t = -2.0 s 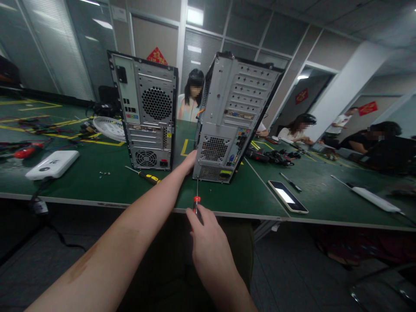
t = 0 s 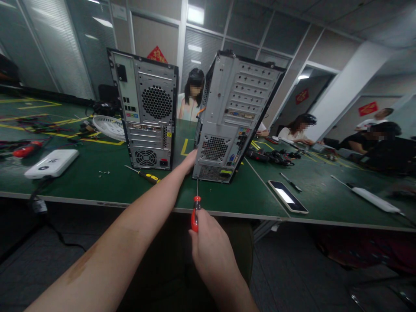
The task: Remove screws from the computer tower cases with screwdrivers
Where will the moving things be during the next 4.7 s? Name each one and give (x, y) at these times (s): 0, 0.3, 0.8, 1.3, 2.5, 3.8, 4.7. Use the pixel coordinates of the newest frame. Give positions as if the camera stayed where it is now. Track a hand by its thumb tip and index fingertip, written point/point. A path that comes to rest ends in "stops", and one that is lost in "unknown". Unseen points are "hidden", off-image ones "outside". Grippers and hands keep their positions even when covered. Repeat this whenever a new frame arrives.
right hand: (196, 231)/(191, 214) (198, 230)/(189, 212) (201, 231)/(188, 213) (202, 234)/(189, 212) (200, 227)/(189, 215) (199, 211)/(200, 205) (201, 212)/(200, 210)

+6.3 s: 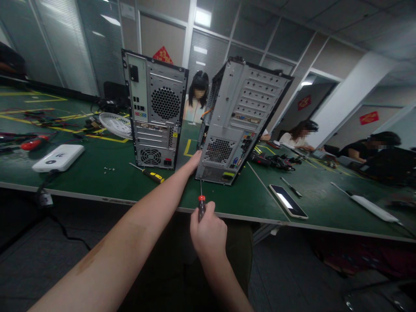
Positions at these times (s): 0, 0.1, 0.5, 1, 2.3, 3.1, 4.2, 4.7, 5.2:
red and black screwdriver: (202, 204) (201, 204) (202, 204) (203, 203) (245, 207) (247, 207) (252, 209) (251, 206) (250, 205)
small silver screw: (213, 191) (213, 191) (213, 191) (213, 191) (213, 191) (220, 190) (223, 189) hidden hidden
right hand: (199, 210)/(202, 212) (199, 210)/(202, 213) (199, 210)/(202, 212) (202, 209)/(203, 210) (244, 208)/(244, 209) (249, 211)/(248, 210) (255, 215)/(254, 209) (254, 213)/(251, 205) (254, 212)/(250, 203)

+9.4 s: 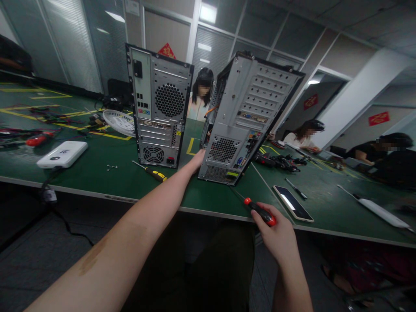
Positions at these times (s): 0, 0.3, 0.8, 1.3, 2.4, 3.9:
right hand: (253, 210)/(254, 205) (253, 209)/(254, 205) (254, 211)/(255, 207) (258, 215)/(257, 208) (255, 217)/(253, 209) (259, 217)/(257, 209)

